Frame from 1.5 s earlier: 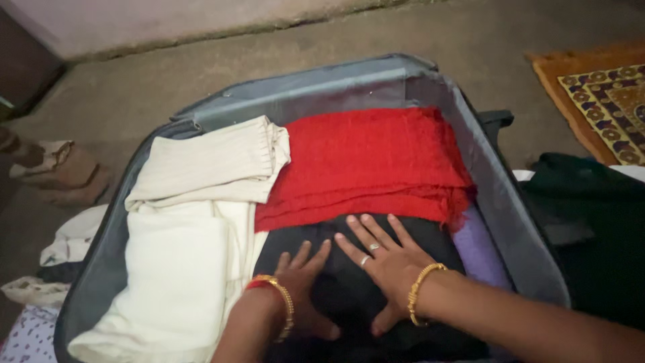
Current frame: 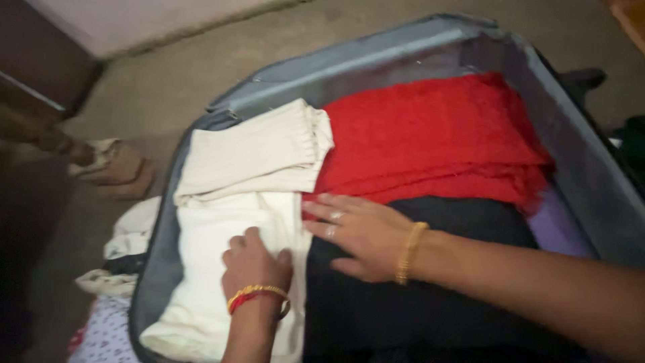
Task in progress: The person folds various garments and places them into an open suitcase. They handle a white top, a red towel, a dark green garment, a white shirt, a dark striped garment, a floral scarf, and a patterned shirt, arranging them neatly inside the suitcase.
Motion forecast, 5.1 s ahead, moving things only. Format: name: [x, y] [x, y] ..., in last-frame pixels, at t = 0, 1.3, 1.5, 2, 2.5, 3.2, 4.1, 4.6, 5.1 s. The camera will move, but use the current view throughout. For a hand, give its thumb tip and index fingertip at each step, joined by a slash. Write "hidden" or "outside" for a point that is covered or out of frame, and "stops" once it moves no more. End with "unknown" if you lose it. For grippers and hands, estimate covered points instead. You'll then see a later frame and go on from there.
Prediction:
left hand: [290, 252]/[257, 233] [212, 227]/[188, 229] [192, 237]/[181, 255] [198, 240]/[169, 272] [190, 248]/[164, 289] [232, 218]/[209, 209] [228, 280]/[188, 226] [244, 334]/[198, 257] [240, 315]/[215, 227]
right hand: [338, 266]/[308, 224] [264, 277]/[246, 236] [267, 295]/[246, 248] [259, 322]/[248, 258] [264, 342]/[248, 271] [252, 287]/[238, 218] [241, 330]/[221, 240] outside/[230, 293] [249, 318]/[249, 243]

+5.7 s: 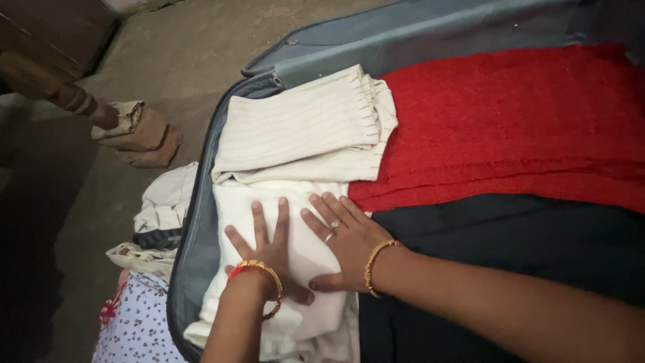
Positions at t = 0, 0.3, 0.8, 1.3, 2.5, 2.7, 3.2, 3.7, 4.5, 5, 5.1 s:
left hand: [312, 307]/[283, 200] [306, 300]/[277, 199] [284, 344]/[236, 243] [287, 334]/[243, 240] [297, 189]/[284, 195] [290, 187]/[276, 198] [264, 193]/[250, 201] [261, 207]/[247, 195] [281, 229]/[228, 199] [287, 260]/[229, 228] [289, 264]/[231, 228]
right hand: [313, 288]/[307, 210] [321, 288]/[312, 220] outside/[276, 300] outside/[289, 306] [302, 243]/[308, 185] [303, 244]/[308, 189] [307, 241]/[303, 188] [292, 264]/[278, 213] [295, 290]/[287, 211] [296, 295]/[287, 212] [299, 306]/[282, 220]

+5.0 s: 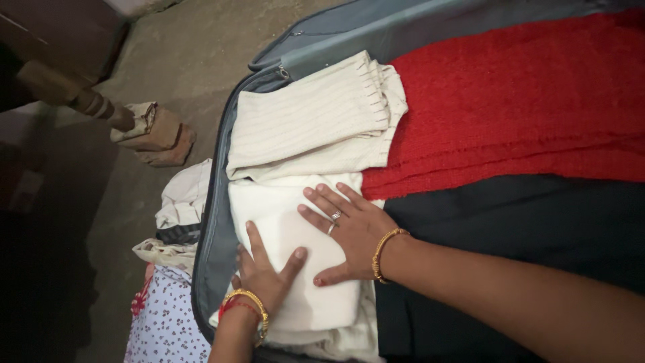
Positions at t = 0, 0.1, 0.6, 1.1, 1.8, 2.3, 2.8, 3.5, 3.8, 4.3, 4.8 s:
left hand: [306, 252]/[246, 224] [307, 256]/[249, 224] [320, 325]/[258, 248] [335, 310]/[265, 248] [381, 268]/[321, 219] [559, 259]/[481, 182] [563, 276]/[490, 180] [644, 242]/[567, 150] outside outside outside
right hand: [317, 286]/[303, 205] [320, 296]/[298, 212] [339, 351]/[296, 268] [364, 344]/[325, 271] [437, 300]/[401, 231] [517, 250]/[479, 187] [598, 245]/[536, 160] outside/[596, 148] outside outside outside

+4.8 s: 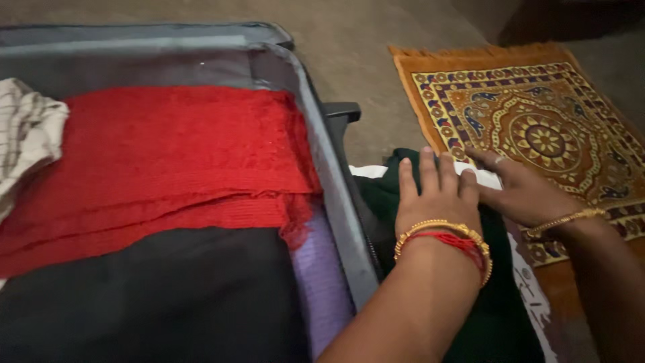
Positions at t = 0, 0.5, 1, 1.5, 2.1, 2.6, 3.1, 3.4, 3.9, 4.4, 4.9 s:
dark green folded garment: [464, 282] [471, 286] [528, 282] [556, 214] outside hidden [198, 344] [191, 353] outside stops
left hand: [469, 208]/[463, 164] [454, 224]/[454, 174] [504, 270]/[481, 170] [582, 175]/[553, 126] unknown
right hand: [465, 187]/[473, 150] [446, 240]/[458, 228] [490, 229]/[481, 212] [560, 197]/[517, 165] [605, 78]/[511, 83] [369, 124]/[318, 149] [260, 272]/[316, 215] [275, 299]/[322, 228] outside/[226, 261] outside/[233, 264] outside/[184, 258]

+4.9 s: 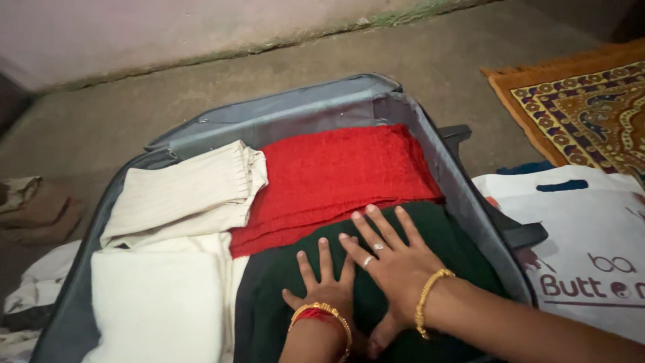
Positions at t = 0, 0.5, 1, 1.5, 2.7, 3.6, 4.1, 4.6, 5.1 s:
gray open suitcase: [287, 244] [287, 244] [287, 244] [287, 244] [288, 242] [279, 234] [282, 238] [278, 231] [278, 231]
left hand: [369, 356]/[349, 247] outside/[297, 251] outside/[332, 245] [391, 351]/[376, 241] [420, 298]/[397, 270] [343, 339]/outside [375, 342]/outside [331, 275]/[309, 220] [303, 280]/[288, 259]
right hand: [379, 354]/[346, 235] [370, 362]/[344, 240] outside/[366, 240] [417, 359]/[388, 236] [482, 278]/[494, 278] outside/[409, 338] outside/[430, 332] [317, 255]/[312, 213] [308, 265]/[295, 213]

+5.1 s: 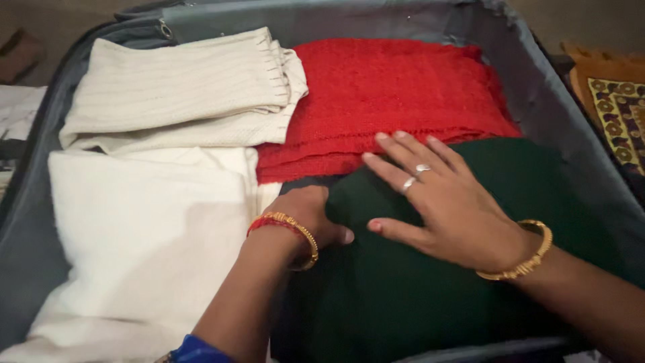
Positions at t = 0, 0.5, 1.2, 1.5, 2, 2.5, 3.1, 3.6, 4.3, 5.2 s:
left hand: [350, 242]/[328, 210] [327, 200]/[311, 184] [396, 323]/[391, 189] [393, 309]/[396, 182] [470, 309]/[439, 194] [434, 170]/[411, 99] [407, 161]/[380, 119] [389, 154]/[371, 108] [197, 140]/[190, 103] [5, 224]/outside
right hand: [373, 230]/[368, 159] [385, 241]/[384, 163] [401, 280]/[392, 168] [434, 272]/[435, 154] [466, 293]/[471, 172] [445, 158]/[433, 94] [419, 144]/[430, 89] [391, 140]/[401, 93] [203, 132]/[198, 68] outside

